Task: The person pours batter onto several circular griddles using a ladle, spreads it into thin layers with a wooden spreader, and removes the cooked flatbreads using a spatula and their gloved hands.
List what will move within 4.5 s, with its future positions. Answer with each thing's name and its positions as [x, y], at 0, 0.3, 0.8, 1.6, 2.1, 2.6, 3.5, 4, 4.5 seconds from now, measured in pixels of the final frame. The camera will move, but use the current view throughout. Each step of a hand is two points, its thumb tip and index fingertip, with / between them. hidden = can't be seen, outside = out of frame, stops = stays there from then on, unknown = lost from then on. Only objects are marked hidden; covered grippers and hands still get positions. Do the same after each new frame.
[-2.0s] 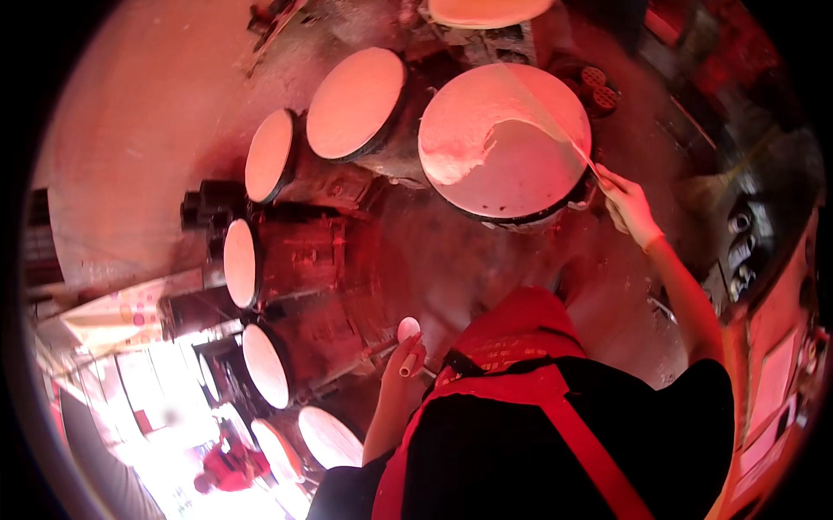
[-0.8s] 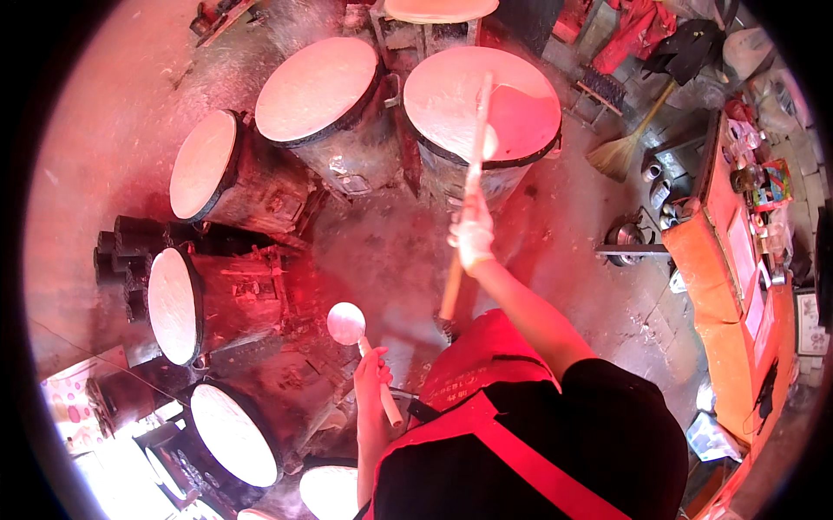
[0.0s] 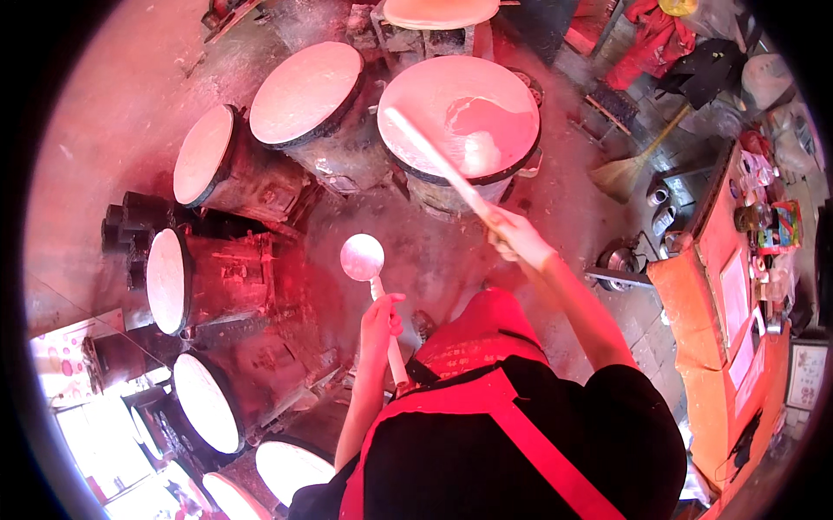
metal ladle with wooden handle: [379, 296] [406, 274] [415, 272] [387, 269] [392, 266] [402, 225] [364, 203] [311, 314] [223, 282]
long flat wooden spreader: [471, 198] [497, 182] [540, 170] [532, 162] [504, 172] [502, 194] [460, 213] [350, 213] [192, 226]
left hand: [388, 298]/[402, 297] [414, 275]/[428, 275] [426, 273]/[440, 270] [400, 277]/[401, 278] [407, 279]/[406, 282] [415, 230]/[411, 239] [372, 205]/[381, 205] [315, 308]/[316, 315] [216, 288]/[234, 279]
right hand: [498, 212]/[487, 202] [526, 199]/[513, 190] [558, 185]/[545, 180] [521, 180]/[521, 167] [513, 189]/[513, 170] [531, 228]/[528, 208] [492, 248]/[491, 225] [381, 250]/[381, 222] [213, 222]/[216, 212]

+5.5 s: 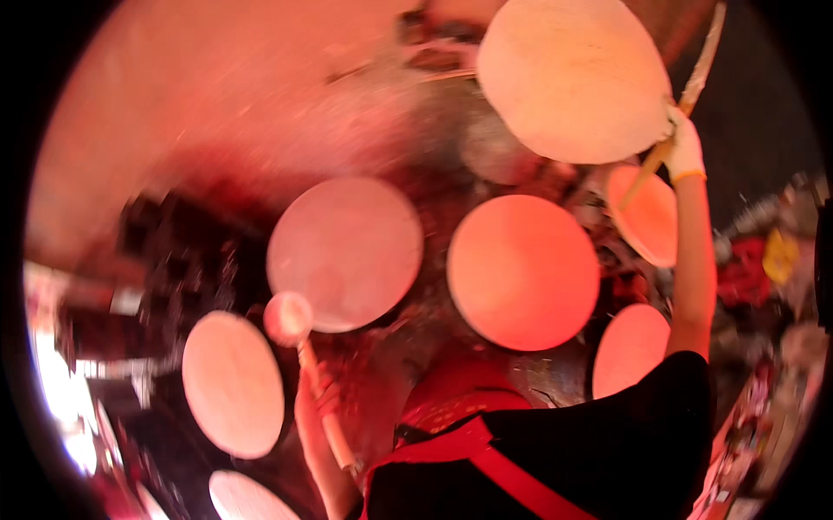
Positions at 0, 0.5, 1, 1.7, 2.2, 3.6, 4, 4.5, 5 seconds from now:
metal ladle with wooden handle: [310, 368] [425, 391] [444, 475] outside outside outside outside [335, 246] [336, 211]
long flat wooden spreader: [683, 110] [667, 259] [629, 277] outside outside outside [438, 372] [424, 231] [412, 268]
thin round flatbread: [573, 75] [639, 212] stops
left hand: [304, 365]/[324, 361] [405, 396]/[437, 383] [437, 485]/[456, 468] outside outside outside outside [330, 279]/[321, 252] [336, 237]/[334, 228]
right hand: [665, 100]/[667, 105] [670, 248]/[667, 250] [628, 260]/[624, 263] outside outside outside [491, 389]/[473, 379] [452, 258]/[435, 232] [414, 279]/[415, 256]

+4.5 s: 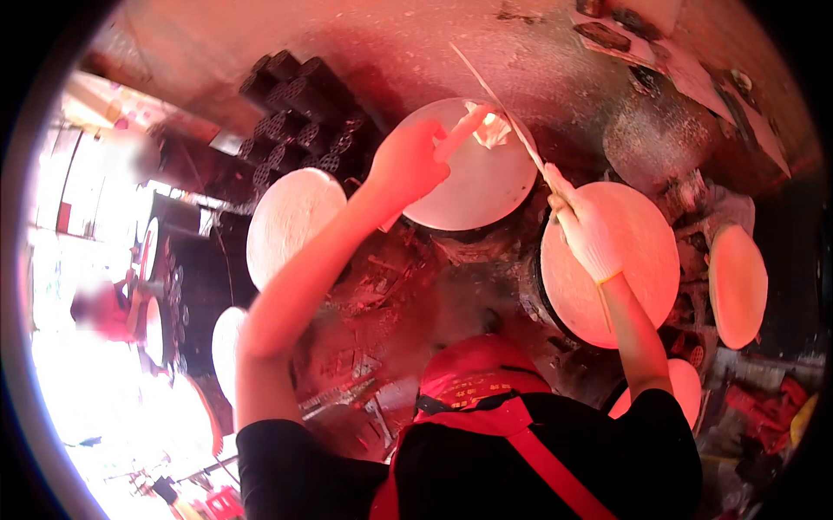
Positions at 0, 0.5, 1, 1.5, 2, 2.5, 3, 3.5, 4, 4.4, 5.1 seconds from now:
metal ladle with wooden handle: [453, 138] [466, 122] [434, 118] [343, 175] [340, 246] [354, 273] [355, 277] [371, 319] [364, 289] [331, 329] [321, 351]
long flat wooden spreader: [540, 166] [515, 203] [494, 220] [496, 202] [464, 181] [480, 179] [491, 161] [473, 167] [496, 226] [418, 224] [465, 241]
left hand: [436, 163]/[438, 138] [457, 145]/[458, 137] [428, 143]/[433, 135] [357, 195]/[349, 205] [360, 267]/[359, 269] [376, 288]/[376, 289] [379, 288]/[380, 284] [396, 328]/[396, 326] [383, 307]/[387, 301] [346, 358]/[351, 348] [338, 373]/[342, 363]
right hand: [556, 203]/[550, 172] [512, 214]/[522, 193] [491, 228]/[501, 216] [497, 207]/[500, 198] [462, 180]/[463, 172] [482, 184]/[482, 175] [500, 166]/[495, 163] [497, 173]/[487, 172] [521, 246]/[512, 238] [421, 236]/[417, 229] [466, 240]/[471, 227]

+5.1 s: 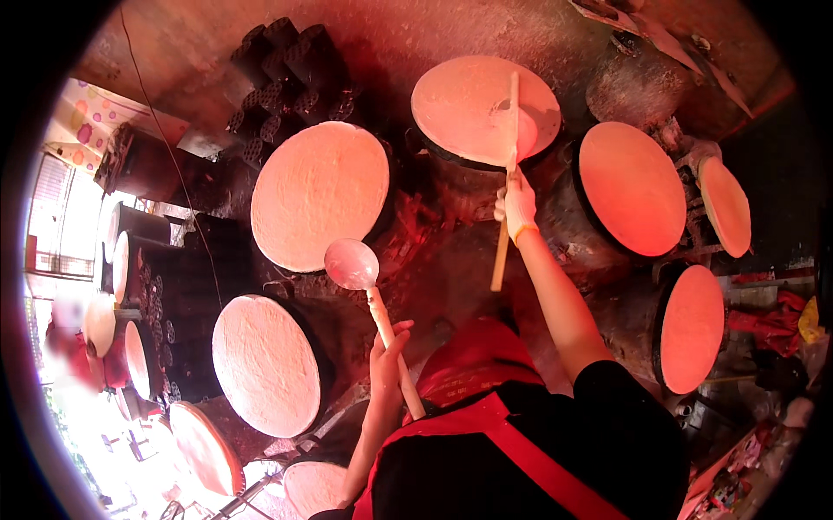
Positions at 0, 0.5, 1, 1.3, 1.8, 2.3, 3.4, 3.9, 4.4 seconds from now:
metal ladle with wooden handle: [377, 312] [421, 283] [465, 255] [463, 249] [472, 241] [464, 166] [419, 286] [340, 384] [342, 396]
long flat wooden spreader: [510, 175] [529, 164] [547, 142] [555, 157] [532, 158] [561, 180] [517, 208] [368, 162] [303, 335]
left hand: [405, 332]/[405, 321] [451, 304]/[449, 296] [495, 265]/[494, 264] [485, 260]/[481, 260] [486, 250]/[485, 252] [477, 176]/[471, 179] [431, 284]/[433, 287] [352, 386]/[356, 386] [345, 406]/[353, 389]
right hand: [514, 173]/[512, 163] [537, 168]/[527, 159] [553, 145]/[544, 140] [556, 157]/[552, 144] [537, 169]/[532, 159] [569, 192]/[565, 181] [544, 232]/[539, 211] [383, 176]/[398, 183] [312, 327]/[313, 326]

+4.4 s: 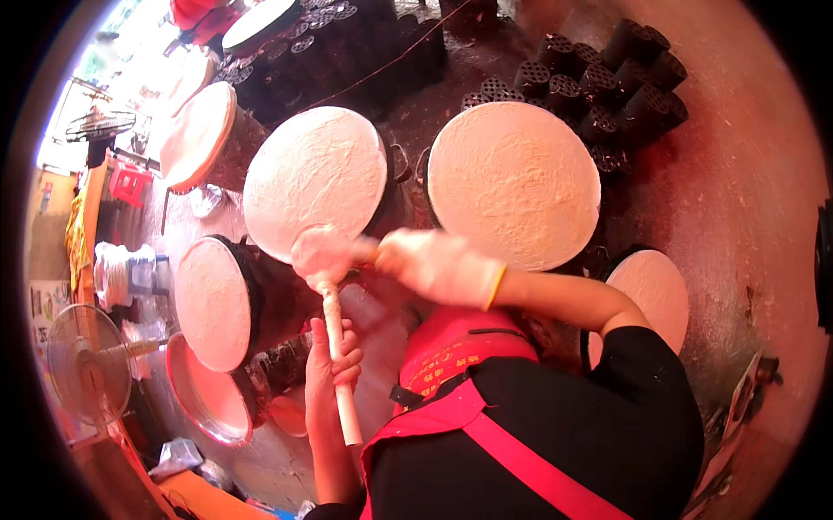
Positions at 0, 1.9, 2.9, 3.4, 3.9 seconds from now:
metal ladle with wooden handle: [332, 315] [333, 315] [311, 351] [245, 396] [196, 394]
long flat wooden spreader: [377, 253] [377, 337] [333, 375] [252, 415] [212, 400]
thin round flatbread: [513, 186] [513, 186] [518, 175] [367, 68] [178, 96]
left hand: [324, 322]/[345, 322] [325, 331]/[345, 317] [309, 367]/[323, 356] [252, 403]/[258, 397] [199, 402]/[205, 394]
right hand: [390, 265]/[391, 258] [597, 166]/[604, 157] [597, 115]/[600, 117] outside [194, 113]/[194, 109]

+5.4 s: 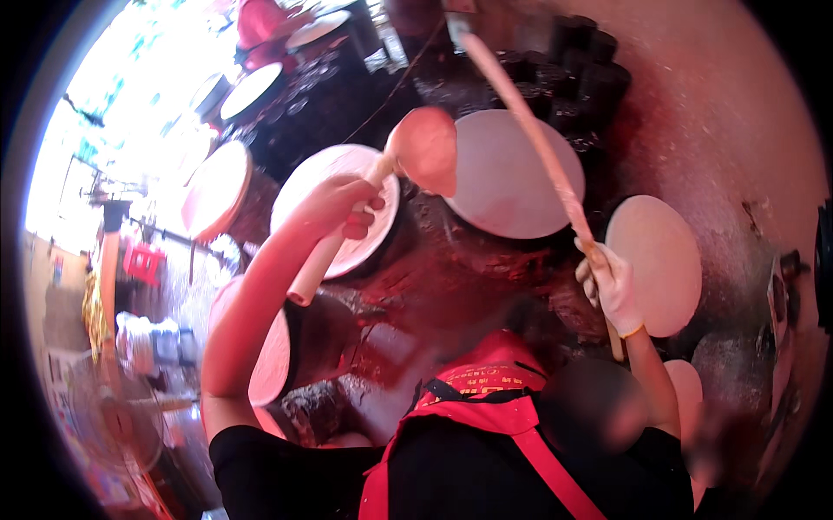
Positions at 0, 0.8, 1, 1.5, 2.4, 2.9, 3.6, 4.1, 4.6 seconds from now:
metal ladle with wooden handle: [371, 182] [535, 153] [527, 99] [414, 240] [400, 322] [431, 340] [428, 351] [421, 320] [374, 349]
long flat wooden spreader: [573, 208] [580, 228] [571, 211] [544, 193] [549, 194] [561, 185] [577, 188] [576, 202] [512, 238]
left hand: [380, 193]/[387, 190] [542, 162]/[533, 156] [536, 113]/[525, 106] [434, 244]/[430, 254] [421, 325]/[419, 324] [448, 339]/[447, 340] [446, 352]/[445, 354] [436, 320]/[436, 323] [387, 358]/[388, 355]
right hand: [593, 252]/[580, 245] [577, 253]/[587, 230] [570, 225]/[574, 216] [549, 202]/[552, 189] [555, 202]/[553, 190] [562, 186]/[552, 179] [584, 190]/[568, 185] [587, 225]/[578, 218] [510, 264]/[502, 254]

